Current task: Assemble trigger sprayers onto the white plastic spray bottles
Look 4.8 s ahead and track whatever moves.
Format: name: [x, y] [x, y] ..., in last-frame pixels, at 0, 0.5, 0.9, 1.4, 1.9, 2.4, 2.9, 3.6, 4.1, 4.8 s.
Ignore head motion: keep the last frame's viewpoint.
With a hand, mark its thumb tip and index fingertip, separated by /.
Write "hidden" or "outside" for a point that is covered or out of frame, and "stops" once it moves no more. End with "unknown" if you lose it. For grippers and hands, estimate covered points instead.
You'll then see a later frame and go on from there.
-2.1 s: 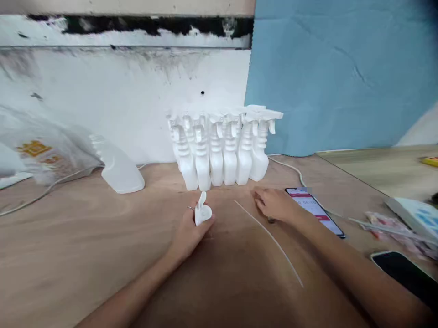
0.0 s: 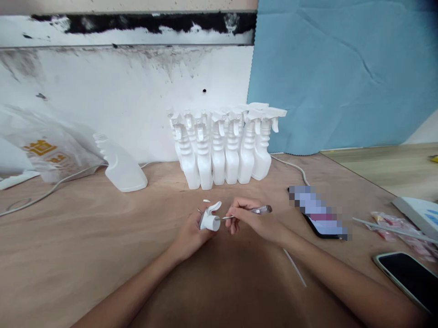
white trigger sprayer head: [209, 219] [208, 219] [208, 216] [212, 217] [209, 214] [214, 221] [224, 232] stops
thin metal pick tool: [248, 212] [243, 212] [247, 208] [249, 212] [256, 208] [260, 210] [260, 211] [258, 205] [250, 197] [268, 188]
white plastic bottle: [190, 164] [190, 164] [190, 164] [190, 164] [190, 164] [190, 164] [190, 164] [189, 165] [157, 179] [206, 220]
white trigger sprayer head: [179, 128] [179, 128] [179, 128] [179, 128] [179, 128] [179, 128] [179, 128] [178, 128] [132, 112] [256, 167]
left hand: [218, 227]/[217, 212] [219, 227]/[216, 211] [219, 222]/[211, 202] [211, 228]/[216, 197] [213, 220]/[211, 197] [218, 223]/[219, 206] [195, 194]/[187, 184] [197, 182]/[186, 173] [141, 202]/[150, 194] [172, 214]/[177, 199]
right hand: [229, 209]/[233, 219] [233, 207]/[234, 218] [241, 201]/[239, 210] [238, 206]/[241, 217] [246, 199]/[251, 211] [250, 202]/[256, 214] [248, 201]/[254, 214] [249, 194]/[253, 208] [247, 192]/[243, 196] [246, 185]/[248, 188]

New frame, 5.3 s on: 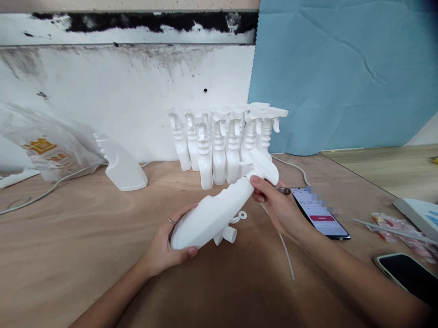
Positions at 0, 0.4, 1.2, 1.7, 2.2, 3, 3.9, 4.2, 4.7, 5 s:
white trigger sprayer head: [227, 234] [227, 234] [227, 234] [227, 234] [227, 234] [227, 234] [227, 234] [224, 232] [217, 212] [219, 205]
thin metal pick tool: [276, 189] [264, 182] [267, 178] [325, 148] [290, 169] [287, 171] [276, 186] [274, 181] [269, 192] [248, 221]
white plastic bottle: [207, 218] [208, 219] [204, 219] [159, 169] [155, 164] [152, 162] [145, 162] stops
white trigger sprayer head: [264, 167] [268, 171] [267, 155] [310, 115] [265, 158] [262, 161] [250, 173] [251, 175] [238, 179] [216, 216]
translucent dip tube: hidden hidden hidden [305, 171] [321, 215] [320, 214] [311, 232] [309, 229] [293, 226] [293, 226]
left hand: [199, 247]/[196, 207] [197, 251]/[194, 208] [184, 253]/[191, 207] [169, 185]/[146, 169] [173, 180]/[141, 168] [169, 176]/[138, 161] [177, 179]/[162, 170] [236, 237]/[236, 220] [220, 211]/[222, 206] [225, 220]/[221, 211]
right hand: [253, 178]/[257, 183] [253, 181]/[253, 173] [261, 176]/[255, 168] [318, 138]/[315, 147] [270, 171]/[273, 160] [267, 172]/[270, 165] [254, 177]/[254, 182] [255, 180]/[256, 185] [248, 189]/[241, 177] [235, 221]/[223, 208]

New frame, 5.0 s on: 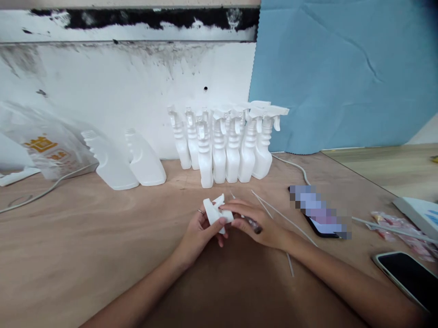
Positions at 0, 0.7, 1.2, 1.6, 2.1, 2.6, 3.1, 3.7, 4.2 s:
thin metal pick tool: [248, 220] [255, 214] [246, 243] [252, 221] [245, 212] [258, 215] [264, 216] [264, 208] [262, 208]
white ring gasket: hidden hidden hidden hidden hidden [231, 228] [237, 220] [241, 213] [241, 214]
white trigger sprayer head: [216, 215] [210, 213] [211, 213] [213, 224] [211, 220] [197, 207] [195, 204] [204, 221] [200, 218]
left hand: [225, 219]/[221, 210] [211, 202]/[211, 214] [215, 204]/[212, 215] [223, 214]/[218, 216] [216, 205]/[214, 215] [208, 208]/[198, 197] [200, 199]/[196, 194] [204, 197]/[205, 192] unknown
right hand: [234, 220]/[222, 207] [255, 198]/[244, 214] [238, 238]/[229, 239] [246, 210]/[244, 225] [248, 201]/[242, 212] [251, 201]/[251, 218] [256, 203]/[255, 219] [259, 195]/[255, 209] [259, 195]/[255, 209]

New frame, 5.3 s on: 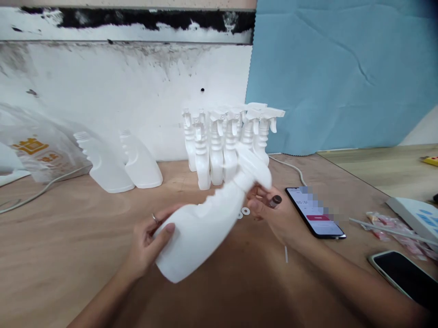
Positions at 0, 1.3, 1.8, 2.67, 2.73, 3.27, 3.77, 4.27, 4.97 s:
thin metal pick tool: [266, 200] [272, 192] [272, 204] [271, 206] [273, 206] [347, 171] [322, 178] [310, 178] [283, 187]
white plastic bottle: [197, 232] [205, 254] [217, 232] [219, 233] [219, 232] [165, 207] [97, 177] [95, 173] [100, 174]
white trigger sprayer head: [253, 168] [260, 176] [269, 176] [278, 169] [280, 170] [384, 122] [290, 145] [273, 162] [256, 175]
translucent dip tube: hidden hidden hidden [260, 179] [261, 181] [317, 145] [305, 217] [314, 228] [306, 237]
left hand: [173, 220]/[180, 207] [180, 247]/[204, 219] [225, 278]/[217, 225] [196, 238]/[197, 209] [212, 255]/[200, 214] [178, 231]/[144, 204] [128, 193]/[76, 183] [127, 190]/[77, 178] [120, 191]/[81, 177]
right hand: [249, 196]/[245, 190] [256, 183]/[257, 190] [260, 180]/[263, 190] [271, 170]/[267, 185] [271, 172]/[266, 187] [395, 120]/[376, 127] [297, 150]/[313, 164] [280, 160]/[299, 175] [260, 184]/[261, 187]

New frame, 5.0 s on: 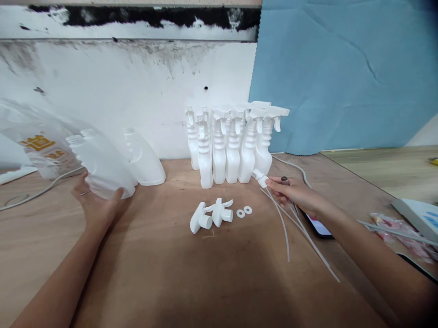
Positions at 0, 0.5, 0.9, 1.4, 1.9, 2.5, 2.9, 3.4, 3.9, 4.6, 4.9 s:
thin metal pick tool: [286, 187] [285, 187] [254, 229] [273, 215] [266, 236] [262, 231] [250, 230] [269, 259] [263, 264] [267, 266] [265, 257]
white trigger sprayer head: [259, 174] [259, 176] [220, 221] [214, 233] [216, 234] [220, 247] [216, 244] [217, 240] [216, 237] stops
translucent dip tube: [308, 237] [306, 226] [309, 229] [315, 234] [322, 242] stops
left hand: [123, 188]/[87, 174] [162, 198]/[160, 193] [210, 238]/[226, 234] [212, 227]/[215, 219] [215, 226]/[214, 223] [222, 235]/[218, 231] [219, 231]/[216, 227] stops
right hand: [263, 184]/[264, 186] [265, 182]/[258, 180] [240, 228]/[220, 214] [262, 196]/[253, 221] [242, 221]/[256, 243] [239, 218]/[251, 241] [239, 209]/[246, 234] [251, 252]/[255, 262] [243, 249]/[249, 262] [247, 248]/[249, 263] [245, 240]/[245, 255]

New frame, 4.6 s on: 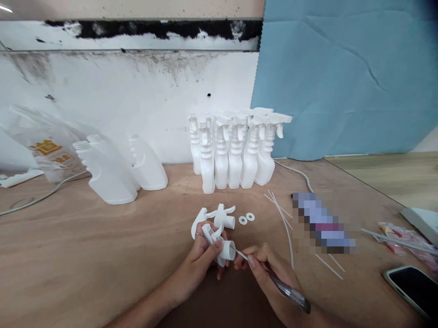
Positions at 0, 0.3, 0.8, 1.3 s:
thin metal pick tool: [271, 278] [270, 268] [275, 260] [269, 263]
white trigger sprayer head: [220, 245] [219, 244] [223, 255] [222, 259]
left hand: [222, 238]/[220, 236] [221, 237]/[218, 234] [230, 249]/[225, 243] [232, 246]/[227, 246]
right hand: [250, 258]/[252, 273] [248, 250]/[249, 265] [253, 245]/[262, 264] [250, 249]/[258, 267]

